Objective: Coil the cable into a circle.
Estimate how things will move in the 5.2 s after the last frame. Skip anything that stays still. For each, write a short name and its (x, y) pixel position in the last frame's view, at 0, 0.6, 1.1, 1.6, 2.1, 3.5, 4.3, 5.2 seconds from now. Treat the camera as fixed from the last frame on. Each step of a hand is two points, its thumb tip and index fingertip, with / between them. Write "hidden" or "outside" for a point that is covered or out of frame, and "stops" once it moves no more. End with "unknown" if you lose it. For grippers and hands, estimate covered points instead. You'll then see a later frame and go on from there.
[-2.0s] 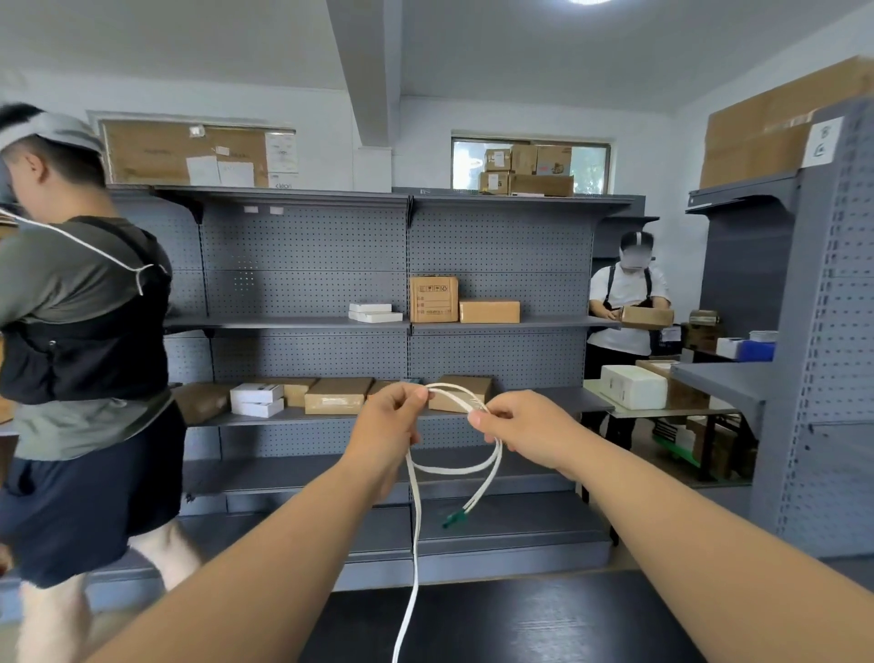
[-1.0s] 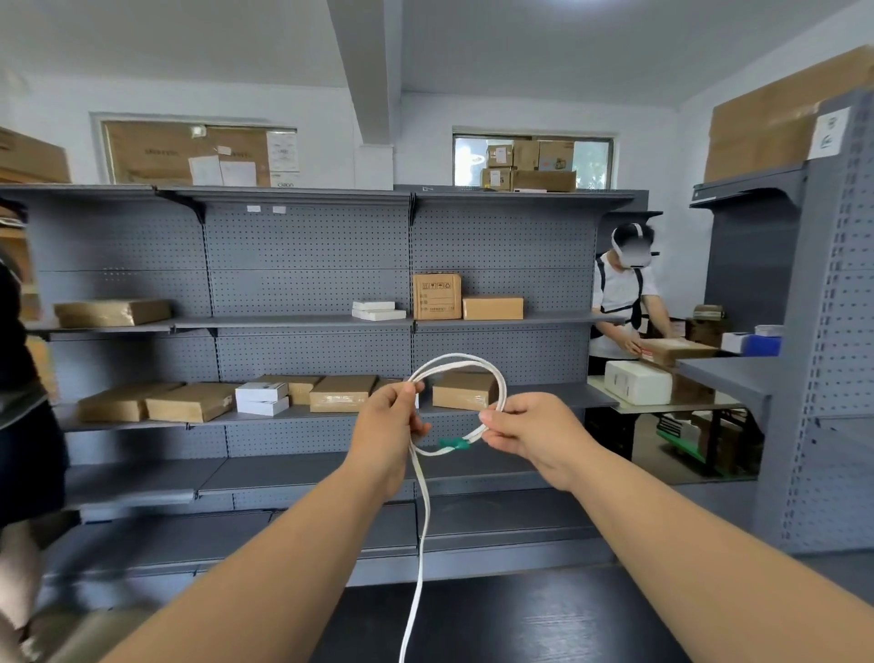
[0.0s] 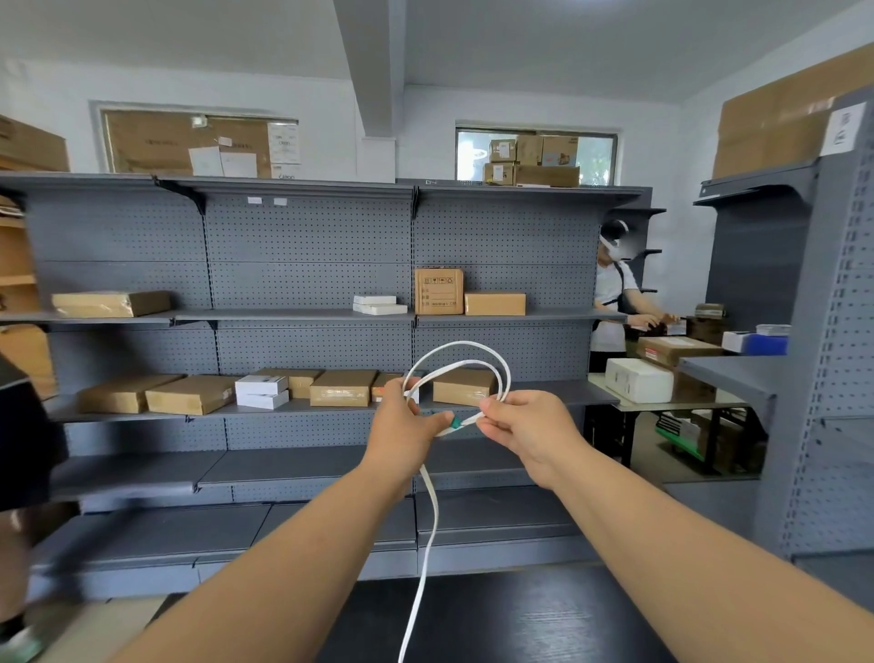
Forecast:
white cable with green plug: (457, 396) (462, 392) (456, 399) (462, 400) (461, 413) (466, 403) (460, 400) (470, 435)
left hand: (450, 407)/(425, 391) (447, 403)/(430, 399) (445, 408)/(432, 400) (438, 414)/(435, 395) (427, 405)/(425, 391) (426, 405)/(447, 395) (405, 379)/(422, 381) (430, 397)/(457, 395)
right hand: (477, 400)/(476, 402) (478, 396)/(479, 396) (472, 398)/(474, 400) (473, 397)/(477, 374) (474, 379)/(481, 410) (497, 363)/(485, 390) (488, 374)/(479, 396) (464, 391)/(465, 399)

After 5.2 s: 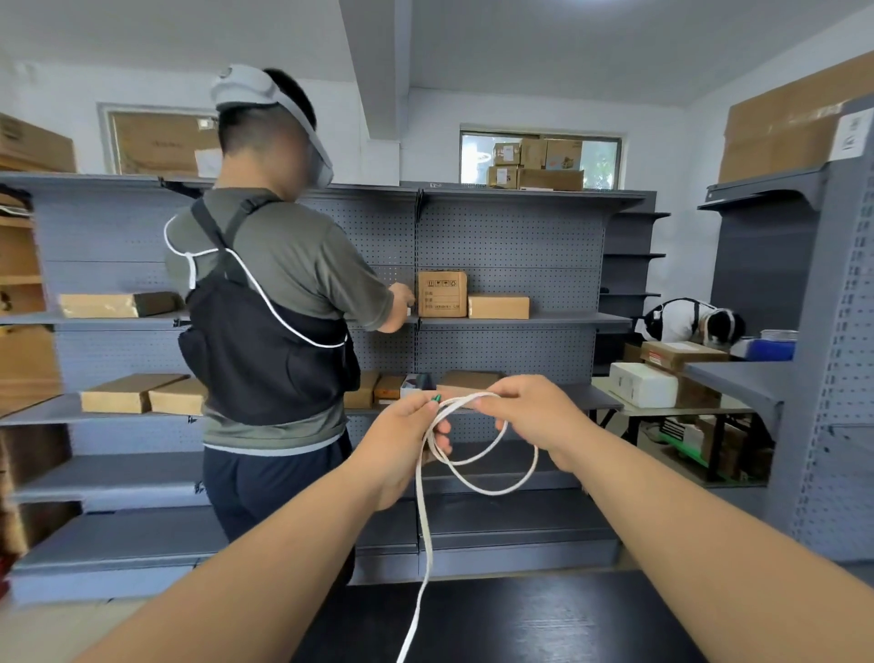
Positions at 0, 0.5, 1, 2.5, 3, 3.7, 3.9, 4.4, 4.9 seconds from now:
left hand: (435, 401)/(462, 400) (416, 380)/(437, 374) (451, 410)/(464, 380) (454, 400)/(458, 389) (451, 403)/(465, 388) (444, 405)/(463, 408) (445, 418)/(463, 423) (444, 401)/(457, 396) (464, 402)/(457, 387)
right hand: (470, 396)/(471, 404) (479, 402)/(479, 412) (476, 398)/(475, 404) (488, 400)/(483, 386) (481, 390)/(478, 387) (482, 397)/(476, 397) (478, 409)/(470, 411) (478, 387)/(465, 409) (466, 416)/(468, 425)

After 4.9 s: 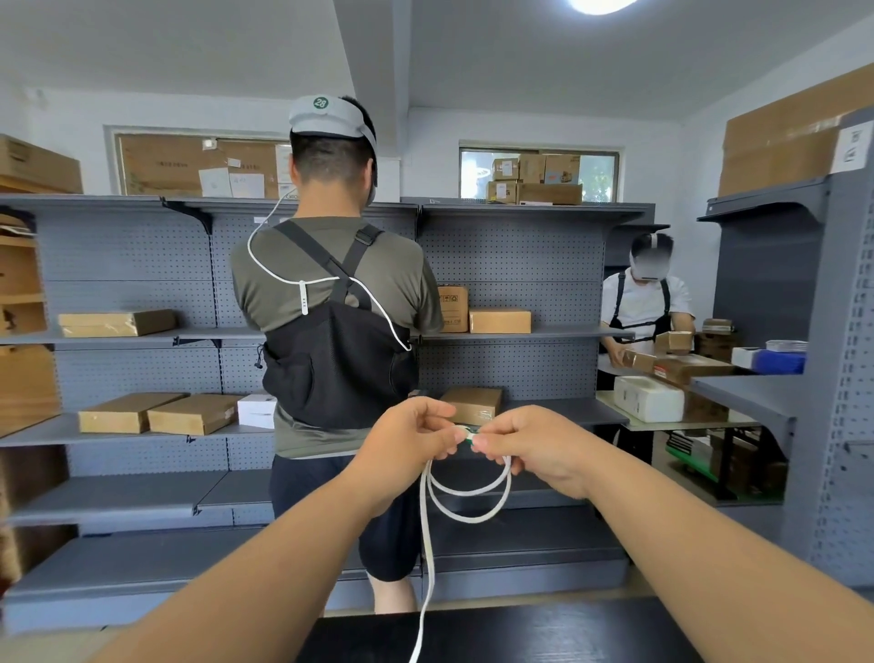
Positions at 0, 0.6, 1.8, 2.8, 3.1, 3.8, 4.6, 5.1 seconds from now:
white cable with green plug: (467, 476) (461, 431) (452, 431) (460, 415) (452, 427) (461, 434) (459, 443) (461, 416)
left hand: (465, 428)/(458, 411) (436, 412)/(451, 418) (419, 382)/(442, 402) (454, 402)/(453, 392) (433, 390)/(440, 409) (444, 396)/(459, 413) (452, 399)/(445, 434) (444, 385)/(456, 404)
right hand: (468, 442)/(469, 452) (481, 401)/(471, 411) (469, 396)/(451, 419) (499, 386)/(486, 417) (481, 392)/(464, 419) (491, 407)/(477, 428) (481, 417)/(476, 435) (487, 412)/(476, 431)

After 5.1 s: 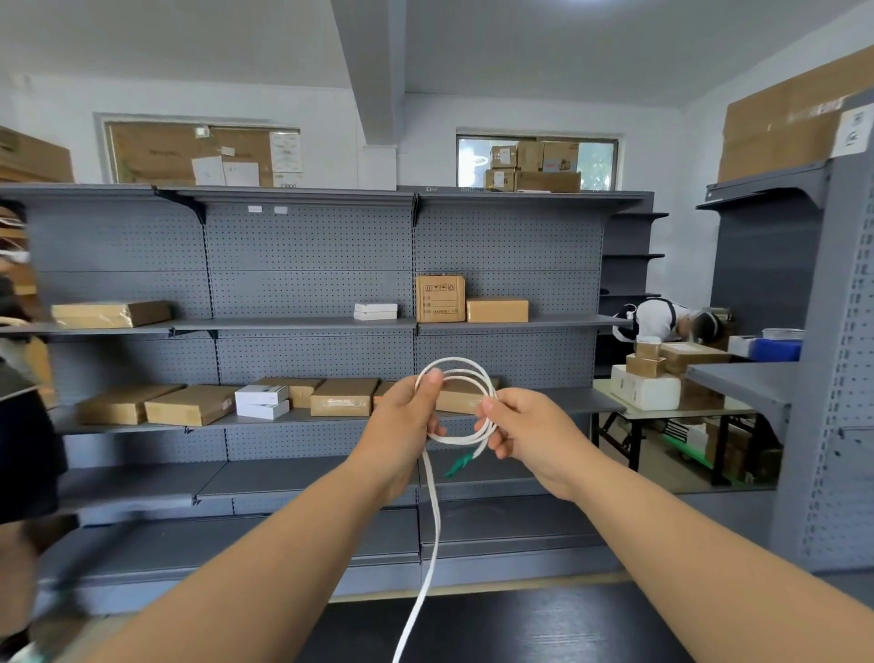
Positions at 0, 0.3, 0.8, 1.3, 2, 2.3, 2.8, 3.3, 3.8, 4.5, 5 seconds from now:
white cable with green plug: (456, 403) (454, 422) (459, 427) (459, 447) (478, 410) (484, 398) (477, 391) (477, 391) (465, 395) (461, 394) (454, 425)
left hand: (438, 372)/(451, 391) (438, 386)/(438, 372) (435, 387)/(451, 408) (456, 388)/(453, 418) (421, 417)/(467, 438) (449, 431)/(470, 431) (444, 401)/(468, 402) (444, 400)/(471, 398) (439, 404)/(447, 402) (428, 390)/(444, 418) (433, 399)/(449, 377)
right hand: (482, 399)/(471, 418) (476, 407)/(469, 430) (488, 406)/(479, 425) (466, 406)/(467, 424) (503, 383)/(496, 407) (512, 386)/(501, 402) (501, 391)/(486, 405) (503, 387)/(485, 401) (496, 384)/(482, 400) (478, 399)/(468, 413) (461, 390)/(453, 398)

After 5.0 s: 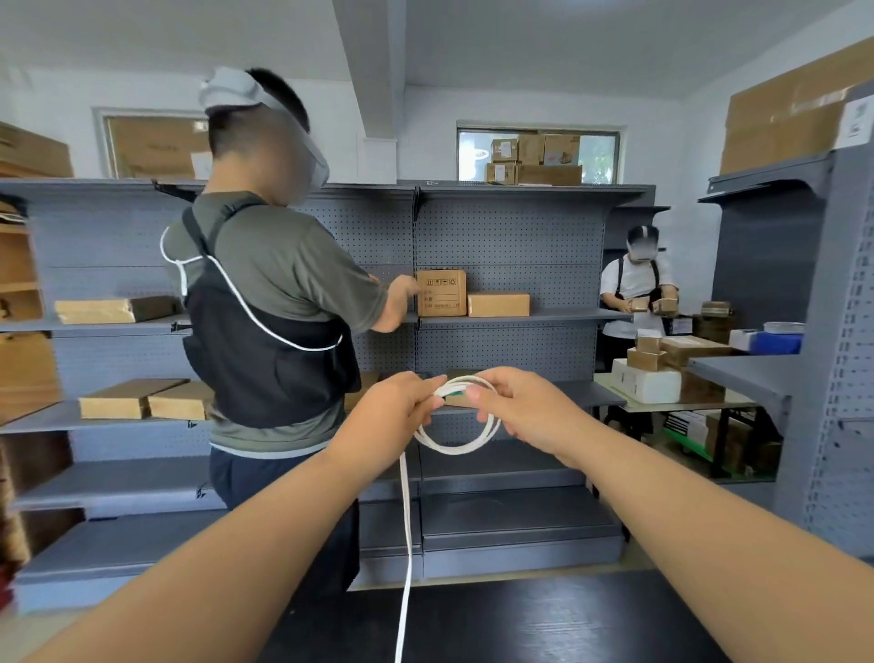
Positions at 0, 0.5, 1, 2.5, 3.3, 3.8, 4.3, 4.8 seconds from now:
white cable with green plug: (457, 416) (460, 443) (462, 436) (453, 433) (470, 428) (479, 465) (481, 456) (485, 423)
left hand: (437, 390)/(452, 369) (454, 406)/(454, 401) (454, 404)/(460, 388) (460, 394)/(452, 399) (454, 394)/(443, 401) (477, 428)/(464, 427) (463, 431)/(469, 428) (502, 513)/(434, 403)
right hand: (464, 381)/(456, 389) (462, 412)/(461, 410) (470, 402)/(470, 419) (467, 407)/(471, 421) (479, 422)/(474, 425) (481, 446)/(486, 454) (497, 431)/(496, 448) (506, 412)/(504, 416)

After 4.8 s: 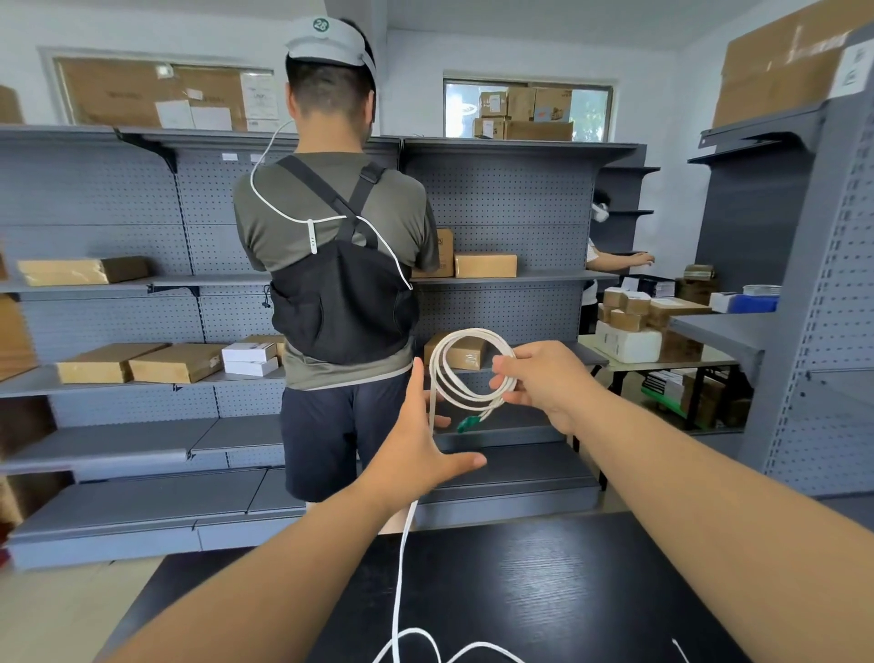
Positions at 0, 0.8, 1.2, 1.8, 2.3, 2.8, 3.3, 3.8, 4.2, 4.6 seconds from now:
white cable with green plug: (471, 372) (463, 366) (460, 368) (452, 369) (460, 362) (450, 365) (455, 359) (451, 357) (445, 362) (445, 390)
left hand: (487, 455)/(421, 353) (450, 393)/(454, 388) (449, 389)/(442, 396) (436, 382)/(429, 385) (416, 362)/(433, 366) (409, 364)/(419, 376) (413, 364)/(426, 360) (413, 365)/(442, 359) (416, 368)/(431, 366) (393, 384)/(427, 320)
right hand: (492, 361)/(490, 365) (484, 359)/(480, 362) (484, 354)/(477, 357) (475, 361)/(469, 362) (477, 365)/(477, 363) (470, 365)/(466, 367) (471, 364)/(467, 368) (465, 367)/(456, 370) (440, 381)/(436, 380) (443, 369)/(455, 321)

